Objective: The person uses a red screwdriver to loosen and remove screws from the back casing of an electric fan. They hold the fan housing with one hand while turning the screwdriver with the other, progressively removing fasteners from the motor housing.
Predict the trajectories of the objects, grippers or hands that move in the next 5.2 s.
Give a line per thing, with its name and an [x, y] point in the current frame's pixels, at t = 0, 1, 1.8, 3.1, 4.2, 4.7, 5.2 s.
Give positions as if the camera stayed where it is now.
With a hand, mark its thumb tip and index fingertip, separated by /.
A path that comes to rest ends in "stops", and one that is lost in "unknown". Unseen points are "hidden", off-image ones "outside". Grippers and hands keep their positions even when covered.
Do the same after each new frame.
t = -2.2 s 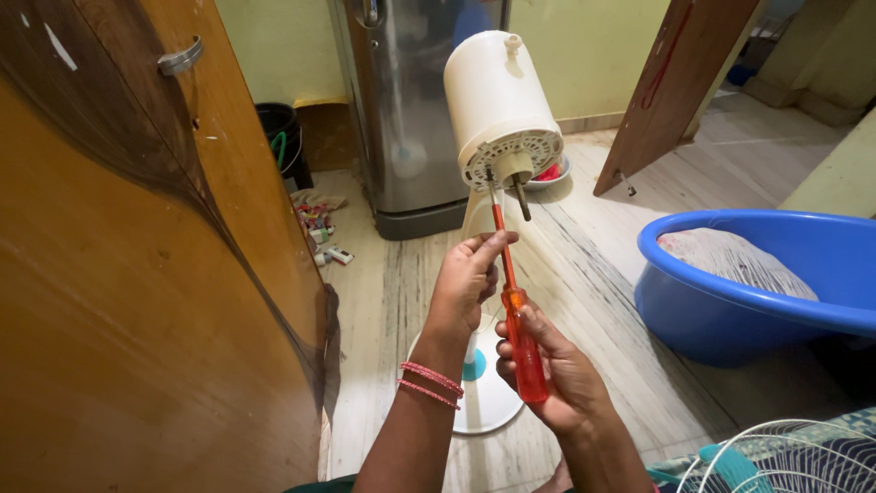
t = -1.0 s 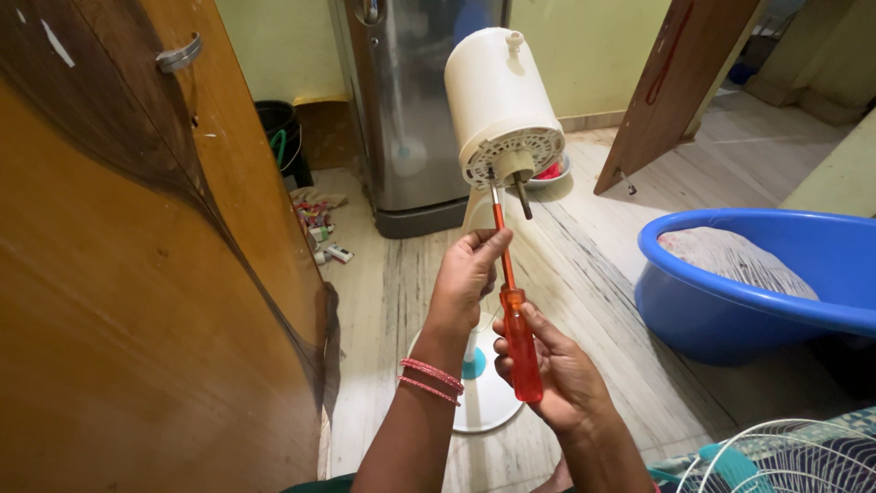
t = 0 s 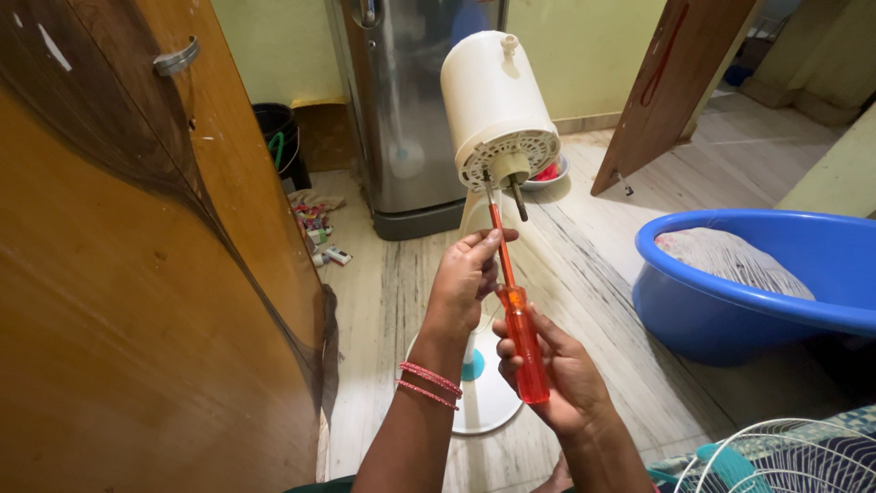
right hand: [539, 306]/[510, 308] [535, 308]/[496, 299] [520, 318]/[505, 302] [521, 318]/[507, 292] [522, 314]/[501, 299] [534, 305]/[492, 297] [523, 309]/[503, 305]

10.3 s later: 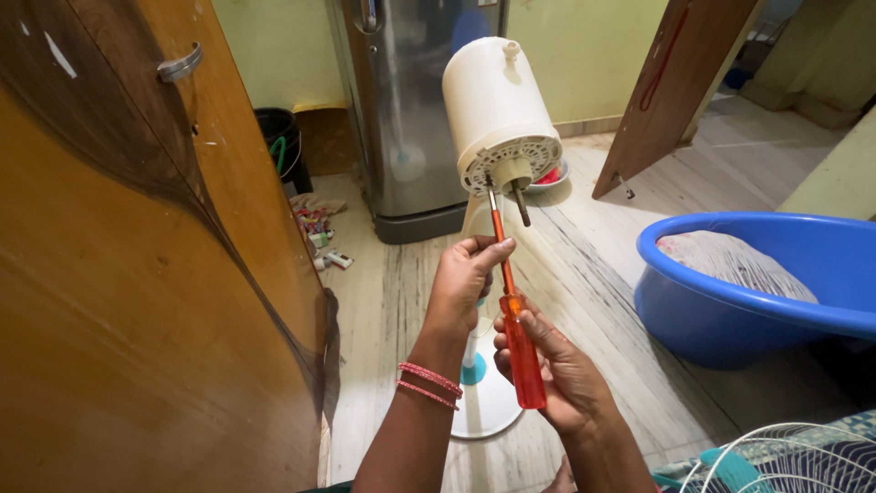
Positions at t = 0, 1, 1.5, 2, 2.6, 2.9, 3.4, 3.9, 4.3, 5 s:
left hand: [511, 242]/[505, 246] [508, 238]/[507, 242] [504, 239]/[503, 245] [497, 237]/[515, 239] [505, 240]/[500, 245] [499, 240]/[503, 244] [495, 236]/[512, 238] [497, 206]/[499, 211] [502, 200]/[497, 196] [496, 196]/[502, 192]
right hand: [529, 315]/[508, 301] [532, 312]/[509, 310] [531, 317]/[498, 308] [535, 314]/[508, 315] [527, 320]/[505, 307] [536, 316]/[501, 305] [532, 317]/[512, 298] [523, 319]/[509, 297] [516, 329]/[508, 295] [541, 313]/[511, 308]

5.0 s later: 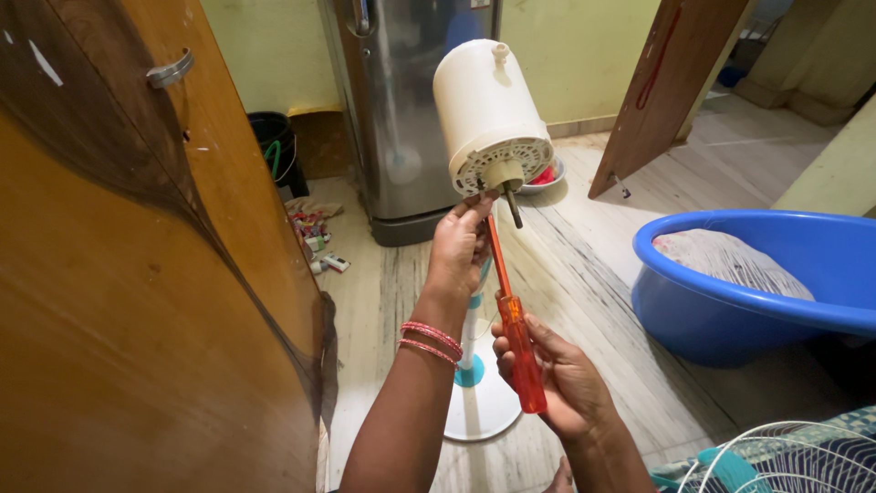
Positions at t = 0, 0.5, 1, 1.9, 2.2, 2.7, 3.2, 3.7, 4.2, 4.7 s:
left hand: [489, 200]/[494, 195] [485, 194]/[493, 193] [478, 191]/[493, 192] [499, 203]/[493, 212] [497, 203]/[491, 209] [463, 194]/[472, 193] [467, 186]/[479, 188] [475, 179]/[478, 182] stops
right hand: [534, 317]/[505, 312] [525, 323]/[496, 303] [533, 317]/[495, 307] [519, 326]/[507, 294] [510, 338]/[505, 292] [510, 343]/[506, 294] [513, 347]/[509, 298] [516, 357]/[512, 307] stops

